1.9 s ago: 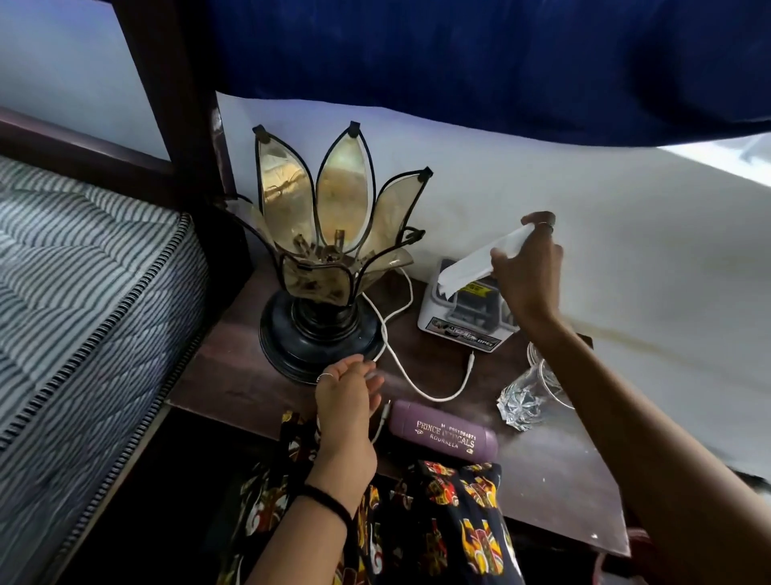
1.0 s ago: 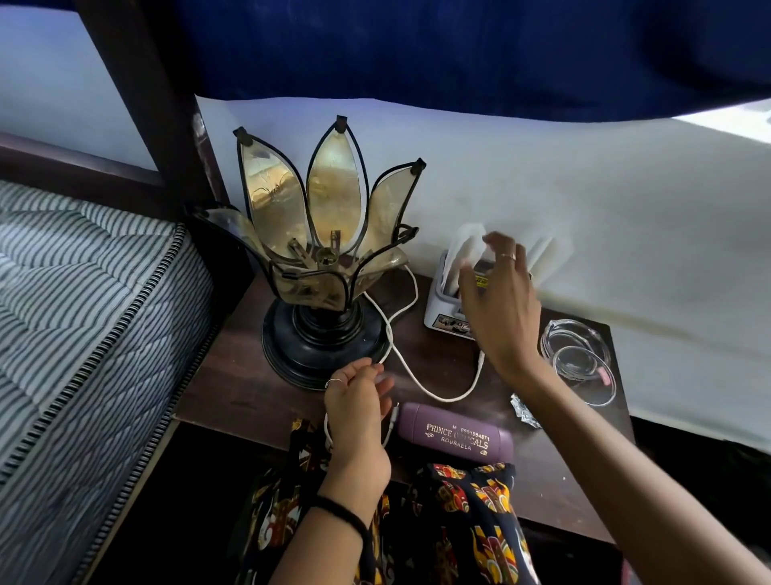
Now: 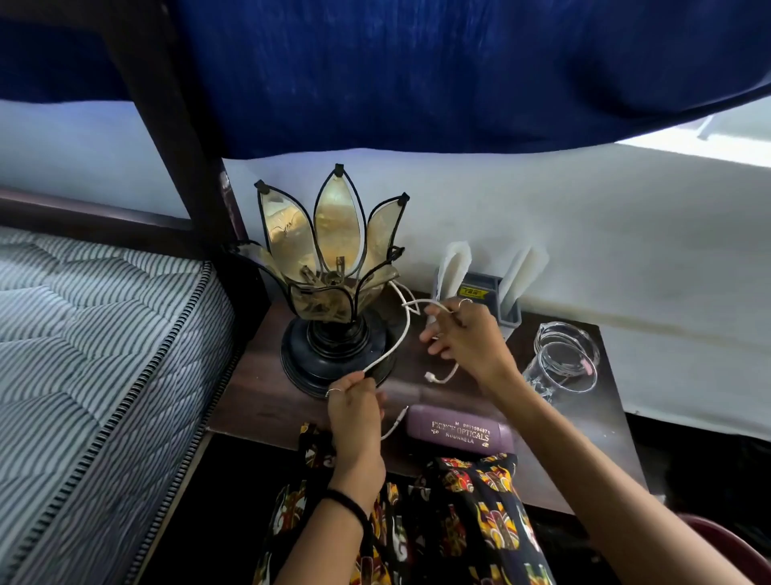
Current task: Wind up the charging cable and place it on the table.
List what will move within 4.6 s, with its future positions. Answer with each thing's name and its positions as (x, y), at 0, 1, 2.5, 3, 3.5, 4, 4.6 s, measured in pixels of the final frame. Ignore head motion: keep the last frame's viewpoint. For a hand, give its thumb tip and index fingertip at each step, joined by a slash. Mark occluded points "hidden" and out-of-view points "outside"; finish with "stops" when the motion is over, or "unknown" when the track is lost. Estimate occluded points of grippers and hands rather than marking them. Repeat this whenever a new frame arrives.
white charging cable: (407, 323) (647, 414) hidden hidden outside outside hidden
left hand: (369, 381)/(366, 369) (594, 472)/(574, 512) unknown
right hand: (437, 309)/(423, 312) outside unknown

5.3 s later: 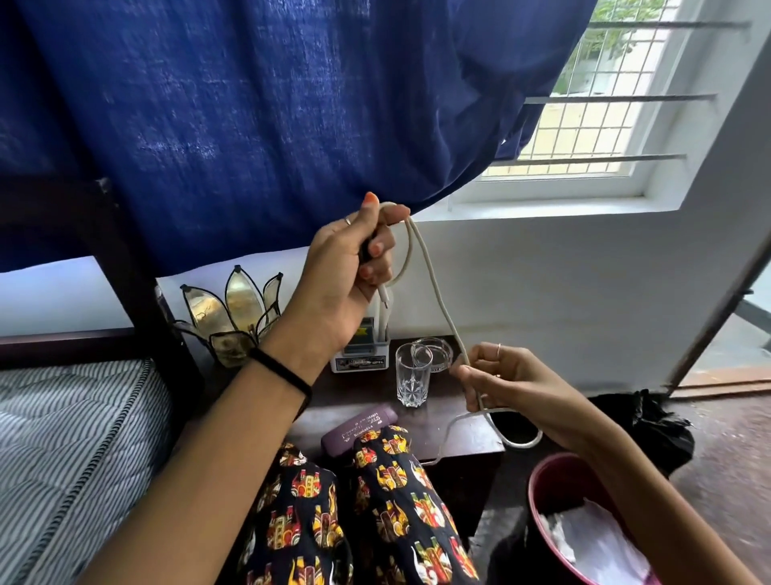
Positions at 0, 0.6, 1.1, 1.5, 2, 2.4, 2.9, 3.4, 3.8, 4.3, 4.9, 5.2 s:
white charging cable: (434, 283) (478, 305) (495, 290) (466, 287) (471, 303) (477, 311) (470, 295) (495, 255) (486, 272) (458, 276) (399, 267) (408, 259)
left hand: (375, 200)/(410, 218) (411, 213)/(446, 234) (421, 207)/(457, 231) (355, 226)/(386, 235) (363, 245)/(393, 254) (374, 234)/(407, 247) (419, 179)/(456, 204) (481, 196)/(550, 210) (492, 192)/(532, 202) (462, 189)/(483, 205) (417, 200)/(429, 207) (431, 234)/(432, 245)
right hand: (455, 371)/(453, 379) (540, 346)/(509, 387) (550, 377)/(547, 388) (620, 353)/(592, 358) (657, 391)/(675, 386) (652, 409)/(683, 395) (584, 409)/(587, 422) (587, 431)/(583, 448) (538, 486)/(540, 488) (471, 427)/(444, 473) (443, 390)/(406, 351) (452, 292)/(443, 280)

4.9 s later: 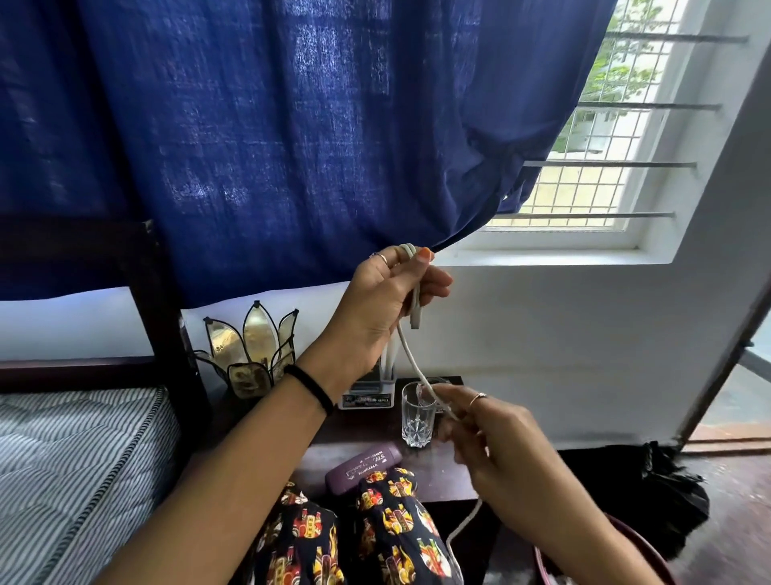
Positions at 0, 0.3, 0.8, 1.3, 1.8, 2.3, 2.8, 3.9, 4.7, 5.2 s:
white charging cable: (411, 308) (420, 301) (433, 312) (434, 306) (403, 305) (399, 300) (424, 322) (427, 323) (401, 313) (406, 328)
left hand: (428, 252)/(438, 257) (439, 280)/(440, 289) (429, 267)/(462, 323) (422, 257)/(453, 292) (393, 248)/(423, 249) (414, 281)/(422, 265) (429, 318)/(446, 308) (410, 281)/(449, 296) (415, 309)/(423, 308) (405, 298)/(434, 335)
right hand: (448, 420)/(415, 382) (457, 331)/(450, 320) (451, 287)/(444, 284) (464, 291)/(441, 292) (400, 415)/(380, 392) (417, 390)/(399, 367) (441, 327)/(441, 313) (451, 333)/(425, 348) (403, 359)/(411, 353) (416, 302)/(404, 306)

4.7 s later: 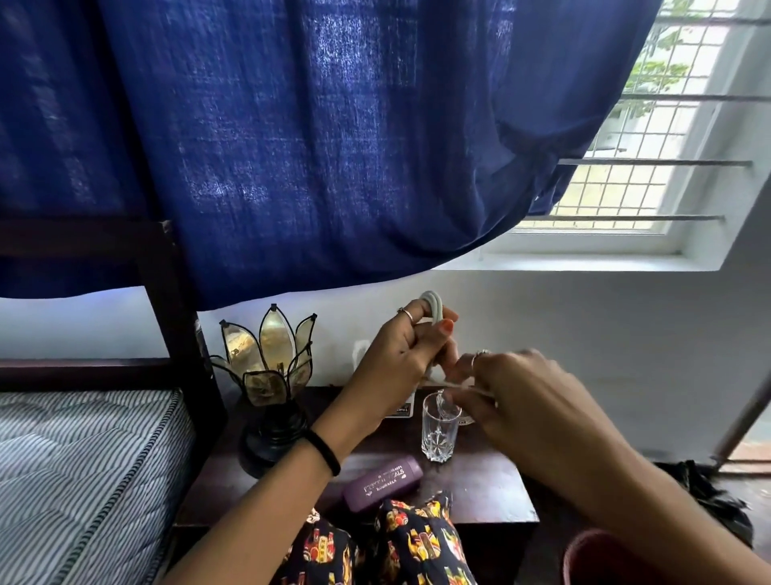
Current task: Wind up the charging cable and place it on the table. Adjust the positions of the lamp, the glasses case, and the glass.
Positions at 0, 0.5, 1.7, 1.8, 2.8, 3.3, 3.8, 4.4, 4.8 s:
white charging cable: (435, 327) (441, 345) (457, 367) (460, 375) (454, 473) (411, 452) (370, 433) stops
left hand: (450, 323)/(458, 321) (442, 311)/(472, 353) (428, 321)/(447, 349) (433, 330)/(451, 357) (440, 441)/(450, 460) (407, 422)/(416, 440) (361, 432)/(364, 426) (356, 433)/(350, 427) (300, 424)/(259, 420)
right hand: (439, 382)/(446, 373) (453, 316)/(439, 320) (472, 372)/(458, 364) (475, 375)/(459, 372) (465, 461)/(453, 457) (426, 448)/(413, 443) (384, 423)/(381, 427) (378, 431)/(380, 440) (315, 447)/(322, 432)

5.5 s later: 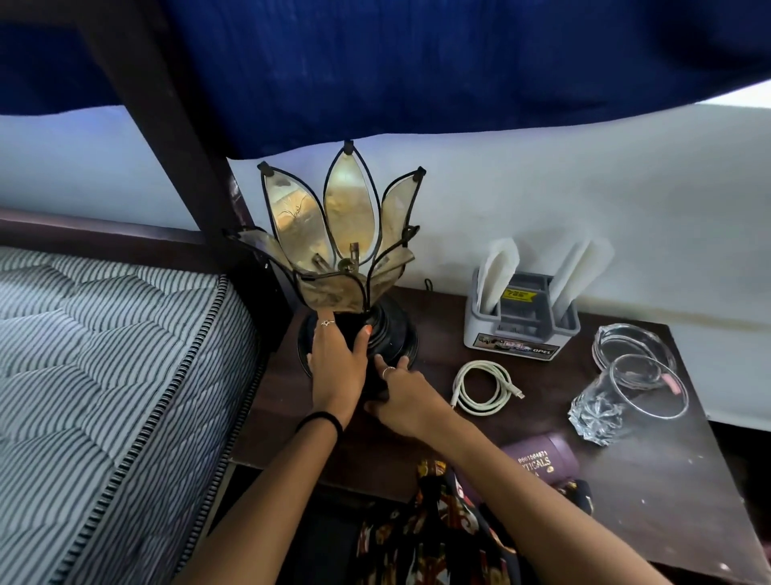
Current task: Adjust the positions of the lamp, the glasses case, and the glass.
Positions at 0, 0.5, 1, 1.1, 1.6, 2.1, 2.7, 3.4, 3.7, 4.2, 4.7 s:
purple glasses case: (528, 464) (528, 464) (506, 468) (505, 468) (419, 435) (391, 414) (378, 420) stops
clear drinking glass: (624, 400) (624, 400) (624, 400) (624, 400) (624, 400) (624, 400) (624, 400) (624, 402) (679, 341) (658, 332) (653, 339)
left hand: (368, 323)/(333, 297) (370, 369)/(324, 333) (466, 463)/(451, 476) (471, 468)/(459, 476) (411, 459)/(380, 441) (382, 440)/(351, 405) (518, 413)/(474, 351) (548, 431)/(518, 380) (549, 424)/(524, 381) stops
right hand: (368, 402)/(378, 348) (404, 388)/(405, 355) (545, 476)/(539, 428) (543, 475)/(540, 428) (461, 464)/(463, 445) (425, 444)/(440, 405) (591, 401)/(591, 350) (616, 408)/(642, 342) (674, 338)/(719, 282) (648, 324)/(690, 282) (641, 331)/(682, 294)

